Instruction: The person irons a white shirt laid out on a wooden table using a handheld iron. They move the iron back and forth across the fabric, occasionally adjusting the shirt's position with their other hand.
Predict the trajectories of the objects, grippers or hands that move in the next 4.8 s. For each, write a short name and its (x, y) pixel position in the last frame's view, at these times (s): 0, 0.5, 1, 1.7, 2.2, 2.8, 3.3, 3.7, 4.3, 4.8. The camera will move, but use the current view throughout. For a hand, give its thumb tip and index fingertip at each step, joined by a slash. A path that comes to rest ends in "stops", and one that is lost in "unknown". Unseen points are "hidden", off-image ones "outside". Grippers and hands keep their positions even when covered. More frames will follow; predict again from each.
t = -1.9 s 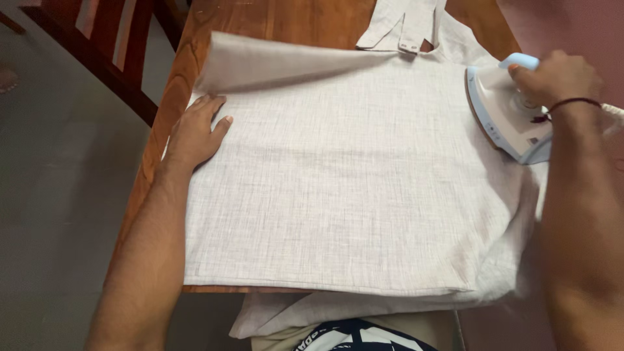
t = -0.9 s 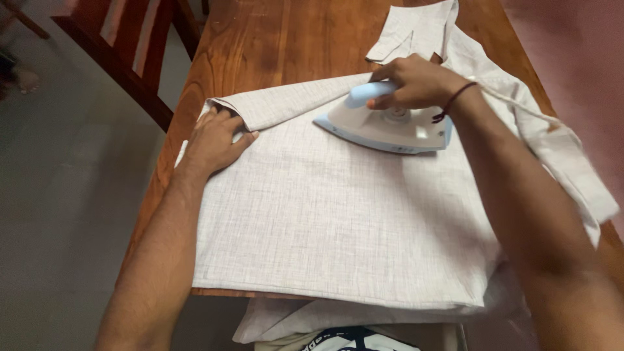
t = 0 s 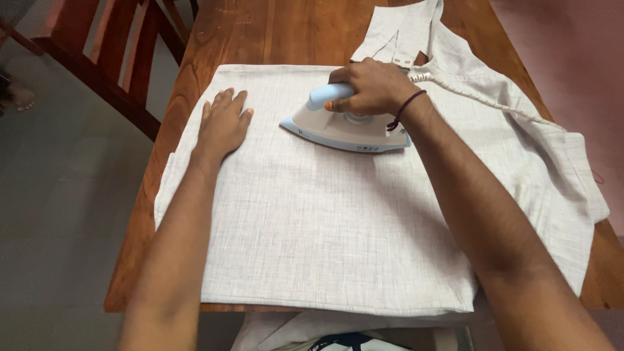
white and light blue corded iron: (348, 120) (353, 103) (357, 107) (367, 109) (373, 105) (389, 116) (401, 95) (410, 116) (431, 105) (437, 109)
right hand: (329, 109)/(337, 91) (332, 76)/(351, 71) (334, 85)/(353, 75) (346, 90)/(359, 71) (353, 80)/(368, 65) (372, 107)/(382, 85) (384, 67)/(403, 52) (392, 105)/(403, 76) (413, 81)/(429, 64) (421, 87)/(436, 69)

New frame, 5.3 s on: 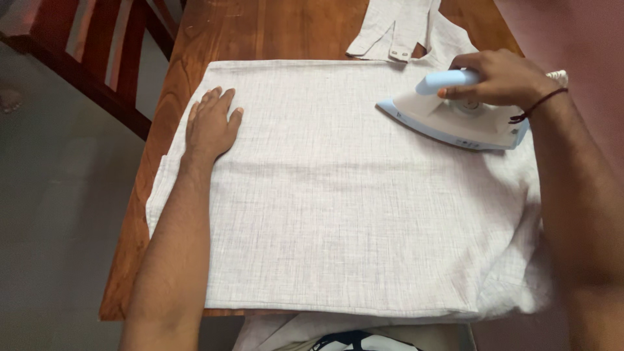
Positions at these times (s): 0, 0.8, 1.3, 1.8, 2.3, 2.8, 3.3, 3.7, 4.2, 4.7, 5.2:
white and light blue corded iron: (456, 113) (480, 110) (492, 103) (495, 102) (472, 104) (317, 104) (287, 98) (301, 93) (321, 121) (360, 101) (373, 116)
left hand: (238, 110)/(230, 91) (237, 110)/(229, 90) (236, 109)/(229, 89) (231, 113)/(228, 95) (230, 106)/(226, 89) (213, 91)/(209, 75) (221, 101)/(210, 75) (227, 114)/(217, 92) (219, 115)/(215, 97) (223, 117)/(213, 99) (223, 117)/(213, 99)
right hand: (442, 96)/(456, 75) (463, 87)/(482, 66) (479, 71)/(501, 63) (484, 67)/(509, 59) (453, 84)/(471, 57) (292, 93)/(296, 70) (260, 81)/(270, 63) (268, 67)/(286, 59) (297, 109)/(311, 95) (338, 82)/(351, 64) (353, 105)/(369, 94)

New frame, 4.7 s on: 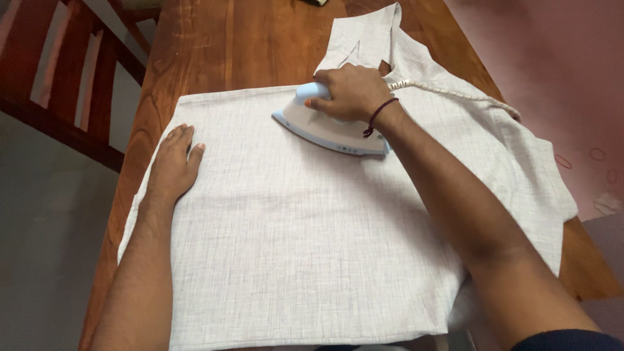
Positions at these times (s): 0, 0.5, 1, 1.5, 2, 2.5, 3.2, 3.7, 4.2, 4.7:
white and light blue corded iron: (332, 121) (346, 135) (355, 126) (356, 138) (364, 120) (379, 125) (391, 110) (413, 125) (330, 145) (236, 142)
left hand: (200, 145)/(189, 128) (200, 145)/(189, 128) (199, 148)/(190, 129) (201, 147)/(197, 132) (247, 141)/(250, 123) (354, 118)/(358, 121) (389, 83)/(395, 82) (420, 94)/(425, 95) (338, 109)/(341, 117) (214, 124)/(233, 123)
right hand: (309, 105)/(321, 86) (325, 127)/(341, 114) (335, 105)/(354, 95) (337, 127)/(350, 112) (342, 100)/(356, 81) (401, 80)/(407, 70) (538, 142)/(552, 149) (588, 267)/(603, 261) (399, 213)/(384, 216) (275, 127)/(264, 115)

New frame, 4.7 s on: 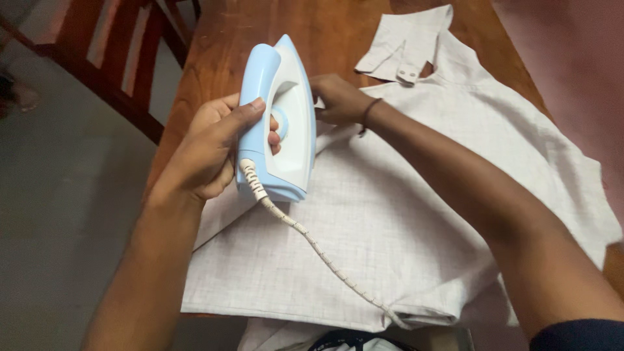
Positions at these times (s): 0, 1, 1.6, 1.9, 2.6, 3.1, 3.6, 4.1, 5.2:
white and light blue corded iron: (278, 122) (255, 128) (263, 146) (276, 202) (319, 210) (290, 217) (302, 223) (304, 221) (354, 129)
left hand: (261, 101)/(277, 103) (236, 110)/(256, 117) (263, 125)/(264, 140) (287, 199)/(274, 198) (332, 201)/(313, 202) (304, 206)/(289, 210) (315, 213)/(299, 215) (315, 203)/(305, 209) (358, 84)/(359, 101)
right hand: (309, 114)/(299, 101) (249, 80)/(239, 73) (345, 169)/(341, 141) (380, 175)/(378, 143) (388, 180)/(384, 146) (388, 183)/(383, 148) (388, 183)/(384, 149) (389, 182)/(385, 148) (406, 134)/(403, 108)

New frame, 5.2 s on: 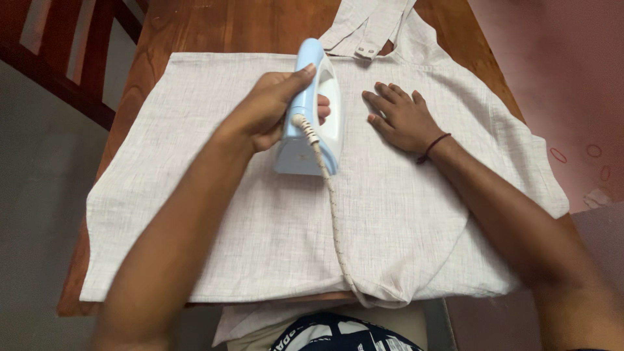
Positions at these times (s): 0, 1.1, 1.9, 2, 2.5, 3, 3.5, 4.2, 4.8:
white and light blue corded iron: (311, 115) (296, 105) (229, 109) (227, 110) (198, 107) (205, 115) stops
left hand: (308, 67)/(316, 86) (296, 61)/(294, 78) (202, 59)/(214, 79) (195, 60)/(210, 77) (170, 75)/(184, 75) (187, 153)/(187, 147) (162, 157)/(152, 142) (164, 158)/(156, 142) (171, 157)/(163, 140)
right hand: (369, 119)/(365, 93) (369, 122)/(366, 96) (368, 124)/(364, 98) (367, 124)/(364, 98) (367, 125)/(364, 98) (373, 124)/(370, 97) (384, 322)/(352, 320) (558, 268)/(555, 260) (459, 73)/(459, 63)

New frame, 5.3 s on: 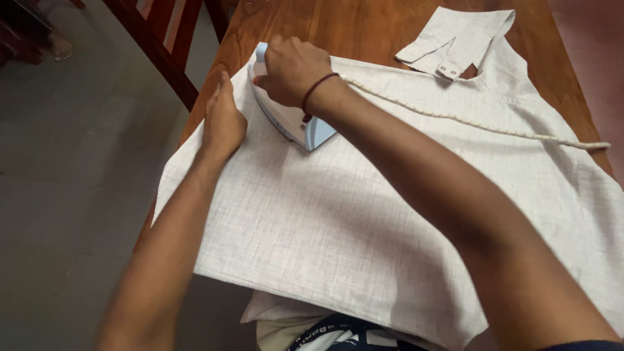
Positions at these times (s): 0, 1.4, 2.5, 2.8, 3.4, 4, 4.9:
white and light blue corded iron: (291, 101) (377, 103) (405, 102) (405, 93) (398, 114) (401, 102) (411, 127)
left hand: (228, 112)/(223, 69) (282, 102)/(289, 84) (279, 109)/(275, 84) (281, 104)/(273, 77) (276, 99)/(268, 74) (309, 117)/(310, 98) (282, 103)/(274, 79)
right hand: (260, 80)/(282, 58) (374, 89)/(371, 57) (398, 100)/(395, 74) (391, 73)/(406, 58) (385, 107)/(394, 84) (386, 84)/(403, 70) (401, 130)/(401, 101)

